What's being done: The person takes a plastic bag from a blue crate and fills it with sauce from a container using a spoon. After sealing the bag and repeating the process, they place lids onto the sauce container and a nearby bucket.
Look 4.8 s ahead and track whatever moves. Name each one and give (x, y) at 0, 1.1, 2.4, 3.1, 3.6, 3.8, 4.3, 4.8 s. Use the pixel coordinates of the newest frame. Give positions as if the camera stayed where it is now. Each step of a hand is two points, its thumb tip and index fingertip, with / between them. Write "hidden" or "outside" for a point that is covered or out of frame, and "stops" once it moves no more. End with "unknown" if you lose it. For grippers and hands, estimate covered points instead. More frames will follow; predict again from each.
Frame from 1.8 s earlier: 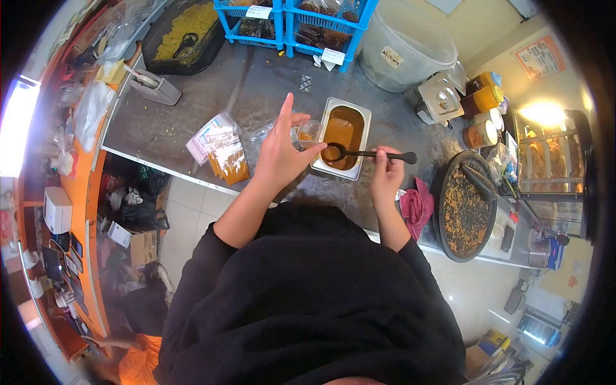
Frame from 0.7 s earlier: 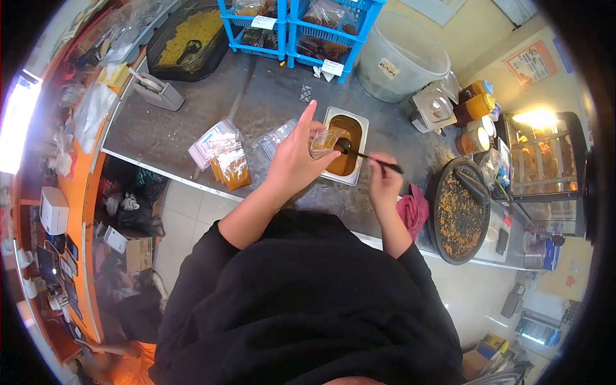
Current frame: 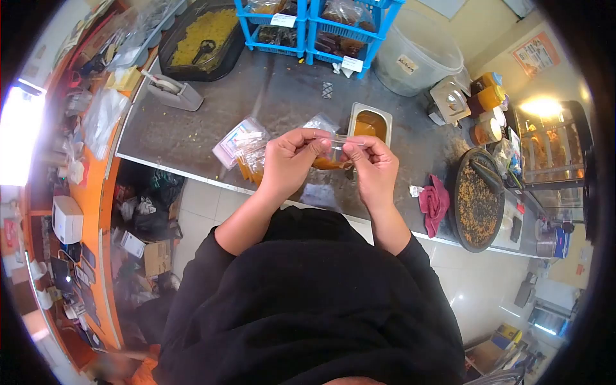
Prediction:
small clear zip bag: (332, 154) (256, 165) hidden hidden hidden hidden hidden hidden
bunch of sauce-filled bags: (251, 164) (262, 175) (208, 81) hidden hidden hidden hidden hidden
left hand: (324, 141)/(326, 135) (235, 156)/(230, 134) (183, 63)/(189, 64) unknown
right hand: (344, 147)/(347, 142) (267, 158)/(266, 155) (271, 149)/(274, 144) (272, 154)/(274, 149) (270, 151)/(272, 148) (258, 80)/(259, 79) unknown

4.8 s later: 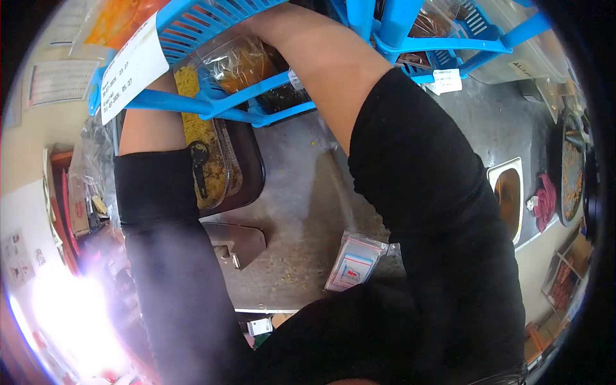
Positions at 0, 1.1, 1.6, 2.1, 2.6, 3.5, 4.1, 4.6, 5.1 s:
small clear zip bag: hidden hidden hidden hidden (420, 247) (442, 321) (488, 323) (503, 322) (494, 330)

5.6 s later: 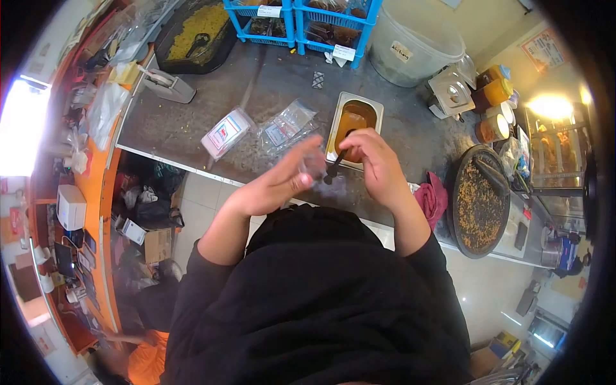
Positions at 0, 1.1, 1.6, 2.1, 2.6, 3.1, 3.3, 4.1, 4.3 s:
black plastic spoon: (339, 159) (375, 151) (365, 138) (363, 160) (365, 144) (373, 151) (376, 151) (373, 130) (370, 137)
small clear zip bag: (312, 167) (297, 147) (298, 142) (299, 138) (300, 143) (298, 135) stops
left hand: (308, 175)/(322, 147) (314, 156)/(287, 114) (312, 154)/(286, 112) (314, 152)/(286, 110) (317, 156)/(289, 112) (311, 151)/(282, 110) stops
right hand: (346, 167)/(337, 149) (388, 145)/(385, 143) (367, 138)/(363, 131) (363, 162)/(361, 155) (366, 152)/(361, 142) (384, 141)/(382, 137) (394, 141)/(393, 138) (375, 129)/(374, 125) (370, 135)/(367, 130)

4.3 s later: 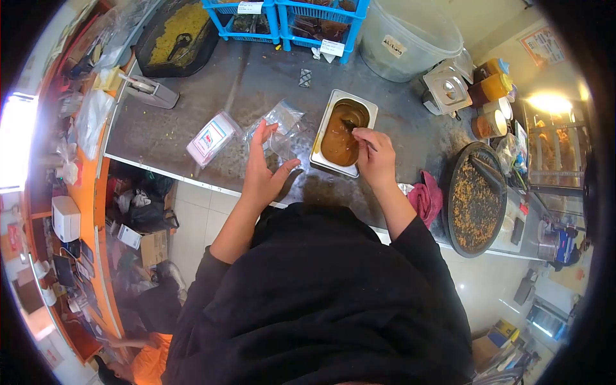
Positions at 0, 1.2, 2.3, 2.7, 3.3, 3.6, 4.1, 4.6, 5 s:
black plastic spoon: (361, 136) (357, 145) (357, 143) (359, 138) (352, 138) (359, 120) (354, 144) (345, 149) (359, 136)
right hand: (360, 139)/(357, 135) (358, 146)/(355, 145) (360, 140)/(359, 136) (364, 136)/(363, 133) (354, 135)/(356, 130) (360, 119)/(363, 115) (353, 140)/(356, 136) (349, 157)/(343, 150) (358, 141)/(355, 135)

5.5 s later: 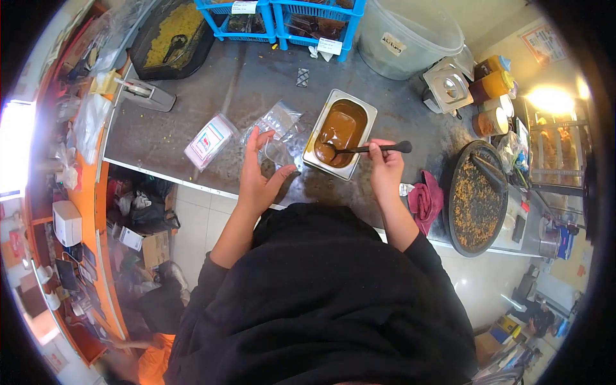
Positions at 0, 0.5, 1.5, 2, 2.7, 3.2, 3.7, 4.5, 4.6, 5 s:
black plastic spoon: (360, 149) (362, 152) (357, 147) (358, 148) (361, 144) (357, 147) (377, 138) (385, 148) (393, 134) (364, 143)
small clear zip bag: (277, 152) (275, 155) (273, 155) (274, 154) (274, 156) (275, 151) (292, 140) (324, 139) (323, 139) (302, 138)
left hand: (290, 168)/(256, 127) (290, 169)/(254, 129) (289, 170)/(251, 129) (291, 169)/(252, 128) (290, 171)/(251, 130) (292, 165)/(251, 127) (311, 156)/(266, 110) (342, 153)/(305, 97) (342, 153)/(303, 97) (321, 148)/(273, 101)
right hand: (372, 144)/(371, 140) (369, 152)/(367, 149) (355, 152)/(351, 147) (372, 140)/(371, 137) (366, 146)/(366, 144) (374, 141)/(373, 136) (408, 136)/(407, 132) (423, 166)/(429, 165) (431, 139)/(435, 135) (369, 144)/(370, 140)

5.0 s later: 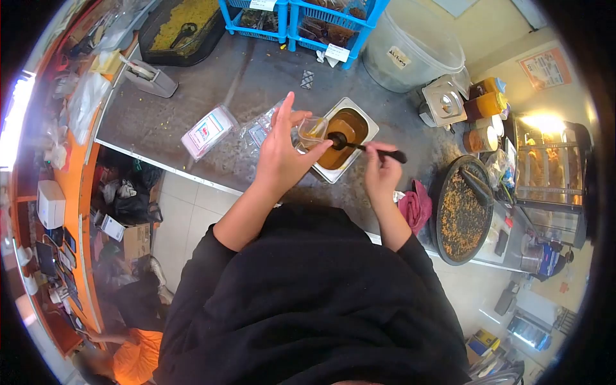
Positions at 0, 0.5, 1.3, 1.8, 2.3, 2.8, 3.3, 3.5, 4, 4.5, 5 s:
black plastic spoon: (364, 147) (384, 141) (379, 144) (351, 154) (323, 165) stops
small clear zip bag: (311, 134) (309, 130) (330, 135) (353, 134) (354, 149) (285, 144) (220, 135) (209, 138) (210, 142) (211, 147) (211, 147)
small clear zip bag: hidden hidden hidden hidden hidden hidden hidden (263, 133) (233, 139) (269, 167) (282, 201)
left hand: (327, 146)/(288, 94) (324, 141)/(286, 89) (345, 152)/(314, 91) (370, 146)/(347, 83) (347, 129)/(345, 126) (277, 130)/(278, 127) (208, 134)/(210, 133) (198, 124)/(196, 123) (230, 141)/(230, 147) (267, 162)/(254, 172) (281, 193)/(312, 159)
right hand: (369, 147)/(370, 144) (410, 142)/(413, 137) (393, 146)/(393, 142) (364, 143)/(365, 135) (370, 142)/(372, 134) (296, 140)/(297, 136) (261, 135)/(262, 129) (272, 128)/(275, 126) (234, 145)/(239, 137) (274, 170)/(277, 161) (293, 211)/(293, 200)

